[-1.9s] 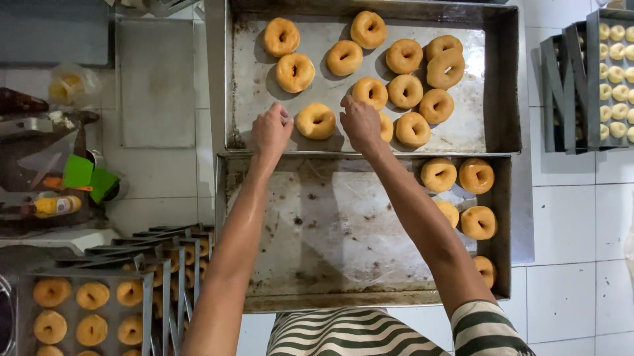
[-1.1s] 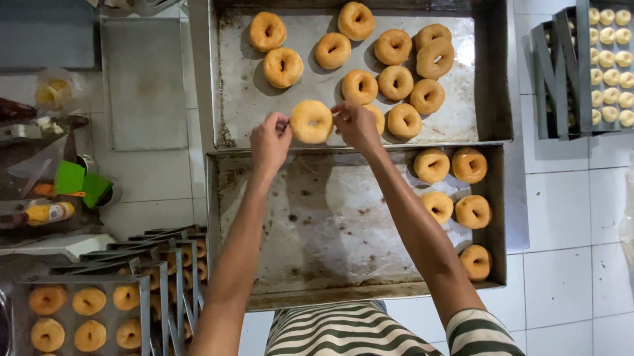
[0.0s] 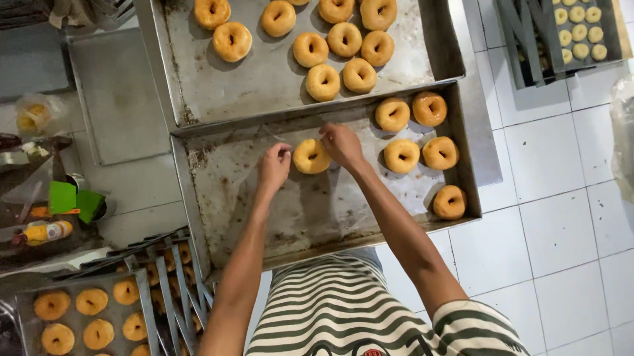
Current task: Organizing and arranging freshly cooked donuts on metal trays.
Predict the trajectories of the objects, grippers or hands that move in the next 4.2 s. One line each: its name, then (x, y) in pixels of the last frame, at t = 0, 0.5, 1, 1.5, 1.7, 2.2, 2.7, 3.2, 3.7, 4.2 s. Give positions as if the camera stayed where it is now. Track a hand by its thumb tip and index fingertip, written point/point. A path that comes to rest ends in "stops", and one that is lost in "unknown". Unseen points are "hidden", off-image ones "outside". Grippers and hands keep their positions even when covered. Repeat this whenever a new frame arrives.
golden ring donut: (311, 156) (344, 188) (392, 207) (406, 211) (409, 213) (410, 213) (414, 209) stops
left hand: (288, 150)/(287, 145) (327, 183)/(326, 179) (376, 201)/(373, 196) (391, 210)/(385, 206) (395, 210)/(387, 205) (398, 213)/(388, 211) (392, 216)/(382, 213) (379, 216)/(369, 214) (352, 189)/(345, 187) (288, 103)/(281, 114)
right hand: (325, 137)/(324, 133) (358, 173)/(355, 169) (409, 190)/(407, 188) (434, 179)/(434, 178) (426, 160)/(424, 159) (418, 150)/(416, 145) (412, 132)/(403, 121) (406, 143)/(405, 139) (386, 180)/(384, 178) (369, 187)/(368, 184)

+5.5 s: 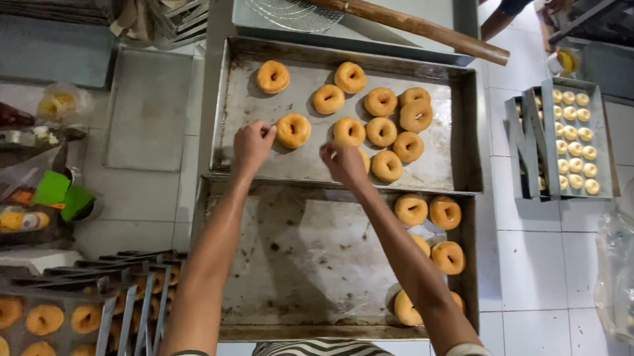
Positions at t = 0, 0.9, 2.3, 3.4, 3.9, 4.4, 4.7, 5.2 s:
golden ring donut: (292, 131) (298, 123) (304, 151) stops
golden ring donut: (272, 77) (272, 77) (276, 74) (282, 115) (288, 119) (292, 125) stops
left hand: (274, 127)/(266, 130) (281, 127)/(277, 120) (287, 88)/(280, 68) (267, 114)/(263, 111) (271, 116)/(267, 112) (274, 121)/(277, 110) (274, 130)/(267, 131) (276, 136)/(272, 135)
right hand: (321, 151)/(326, 153) (318, 127)/(319, 112) (337, 184)/(337, 171) (336, 185)/(332, 174) (343, 185)/(340, 175) (340, 165)/(336, 155) (334, 160)/(331, 151) (327, 136)/(330, 134)

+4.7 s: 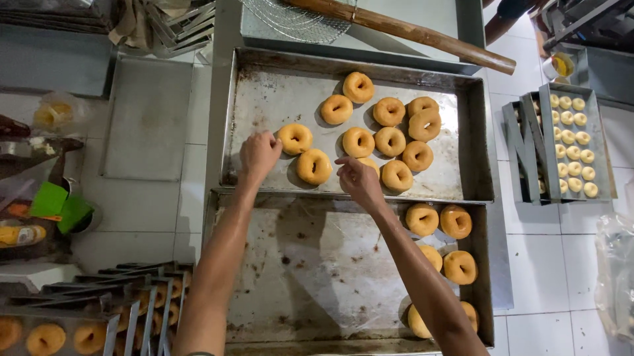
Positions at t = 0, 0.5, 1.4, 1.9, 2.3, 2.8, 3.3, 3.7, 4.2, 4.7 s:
golden ring donut: (314, 167) (314, 167) (313, 158) (315, 156) (320, 161) (343, 224) (342, 238) (351, 242) (380, 296) (385, 304)
left hand: (278, 142)/(271, 143) (281, 148)/(277, 148) (297, 150)/(288, 142) (300, 153)/(295, 154) (304, 161)/(300, 158) (324, 235)/(322, 231) (324, 234)/(315, 222) (344, 225)/(338, 222) (377, 279)/(370, 251) (372, 283)/(366, 261)
right hand: (342, 173)/(338, 164) (334, 149)/(336, 146) (333, 154)/(330, 145) (336, 159)/(338, 158) (338, 168)/(335, 165) (360, 223)/(360, 221) (380, 242)/(379, 232) (403, 259)/(402, 248) (424, 266)/(422, 258) (395, 289)/(392, 282)

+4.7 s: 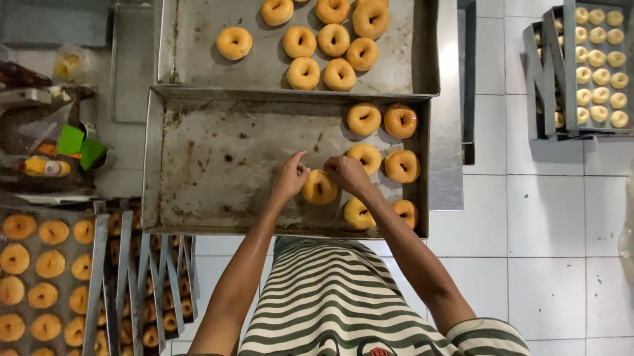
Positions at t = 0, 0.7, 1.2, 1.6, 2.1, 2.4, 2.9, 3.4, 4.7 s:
golden ring donut: (319, 187) (319, 211) stops
golden ring donut: (234, 43) (234, 43) (234, 43) (234, 43) (234, 43) (234, 43) (241, 49) (245, 55) (278, 125)
left hand: (308, 169)/(304, 150) (311, 188)/(306, 174) (300, 180)/(297, 169) (249, 115)/(249, 109) (215, 44)/(212, 50) (219, 40)/(211, 36) (225, 45)/(219, 41) (228, 51)/(225, 54) (259, 119)/(257, 118)
right hand: (328, 172)/(327, 167) (327, 194)/(328, 193) (321, 181)/(321, 175) (293, 119)/(291, 114) (255, 61)/(256, 59) (255, 46)/(256, 34) (252, 47)/(256, 38) (257, 48)/(262, 43) (300, 119)/(296, 115)

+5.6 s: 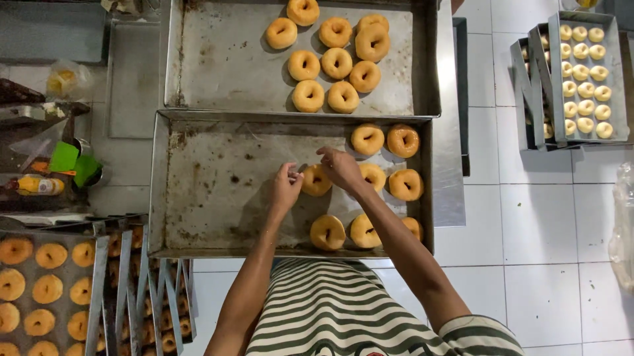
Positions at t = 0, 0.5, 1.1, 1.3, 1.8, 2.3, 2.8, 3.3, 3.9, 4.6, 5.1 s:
golden ring donut: (316, 180) (325, 188) (325, 186) (331, 180) stops
golden ring donut: (308, 96) (308, 96) (308, 96) (308, 96) (308, 96) (308, 96) (305, 91) (303, 75) (327, 134) (329, 138) (333, 139)
left hand: (303, 173)/(295, 164) (315, 190)/(300, 172) (315, 199)/(303, 188) (314, 214)/(309, 213) (303, 190)/(299, 187) (278, 109)/(274, 107) (290, 86)/(282, 82) (292, 71)/(284, 66) (313, 134)/(306, 131) (316, 143)/(312, 135) (311, 118)/(303, 125)
right hand: (323, 165)/(319, 152) (356, 170)/(348, 159) (367, 186)/(359, 176) (355, 188)/(348, 178) (339, 146)/(336, 139) (320, 88)/(318, 83) (315, 81)/(315, 72) (316, 75)/(319, 63) (344, 131)/(344, 121) (345, 146)/(346, 137) (365, 100)/(368, 99)

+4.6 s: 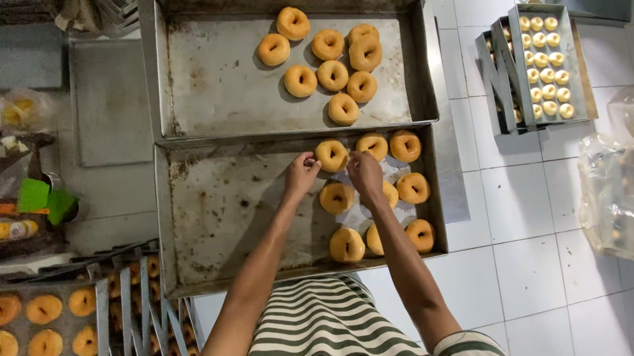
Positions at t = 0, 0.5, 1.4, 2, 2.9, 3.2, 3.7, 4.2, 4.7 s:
golden ring donut: (343, 109) (343, 109) (333, 108) (304, 137) (291, 204) (303, 227) (309, 243) (311, 250) (309, 253)
left hand: (319, 161)/(312, 154) (315, 140)/(307, 147) (324, 107)/(316, 107) (296, 141)/(285, 135) (276, 196)/(273, 193) (289, 219)/(286, 215) (293, 233)/(289, 230) (298, 242)/(291, 240) (287, 227)/(278, 231)
right hand: (350, 164)/(350, 154) (364, 116)/(366, 115) (349, 113)/(351, 111) (324, 131)/(321, 124) (301, 190)/(303, 187) (313, 214)/(314, 212) (322, 231)/(324, 228) (326, 239)/(329, 239) (335, 217)/(337, 217)

